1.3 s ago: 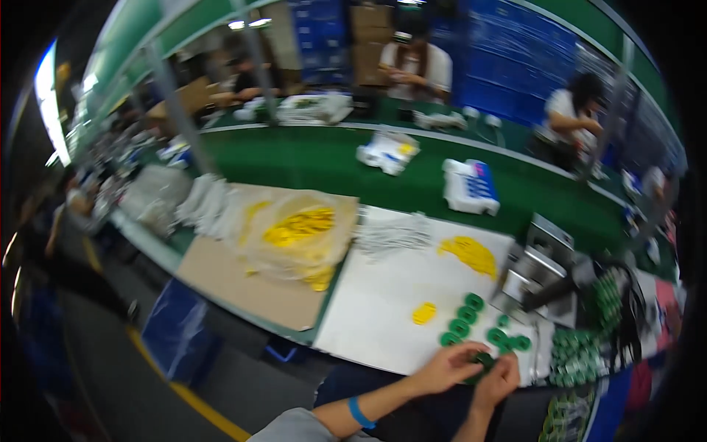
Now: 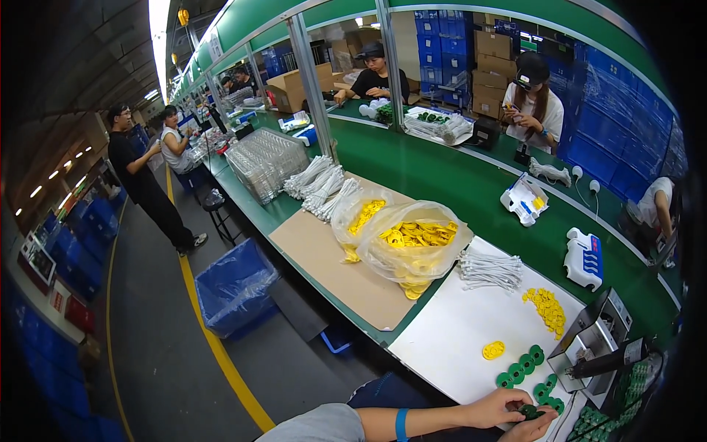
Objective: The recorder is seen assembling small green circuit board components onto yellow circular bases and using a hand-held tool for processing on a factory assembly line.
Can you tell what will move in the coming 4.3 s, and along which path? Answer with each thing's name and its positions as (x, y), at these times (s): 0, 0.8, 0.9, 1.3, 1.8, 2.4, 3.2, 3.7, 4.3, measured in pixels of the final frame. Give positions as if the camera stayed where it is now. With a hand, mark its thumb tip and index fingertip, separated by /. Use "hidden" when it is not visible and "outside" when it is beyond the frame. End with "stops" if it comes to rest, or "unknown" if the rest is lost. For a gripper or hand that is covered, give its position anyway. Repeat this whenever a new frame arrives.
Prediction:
stack of round green circuit boards: (530, 412) (486, 414) (477, 415) (448, 400) (459, 350) (468, 315) (472, 287) (479, 283) hidden
strip of four green circuit boards: (521, 368) (521, 368) (521, 368) (521, 368) (521, 368) (521, 368) (521, 368) (521, 368) (492, 304)
left hand: (520, 418)/(528, 410) (466, 420)/(479, 407) (456, 422)/(467, 410) (420, 403)/(435, 393) (438, 345)/(447, 336) (458, 316)/(465, 310) (471, 290)/(477, 284) (478, 286)/(485, 274) (468, 275)/(473, 263)
right hand: (549, 412)/(535, 409) (514, 417)/(492, 405) (508, 419)/(485, 406) (485, 409)/(460, 396) (488, 354)/(473, 353) (497, 311)/(481, 323) (494, 289)/(487, 297) (496, 284)/(503, 283) (460, 296)/(463, 291)

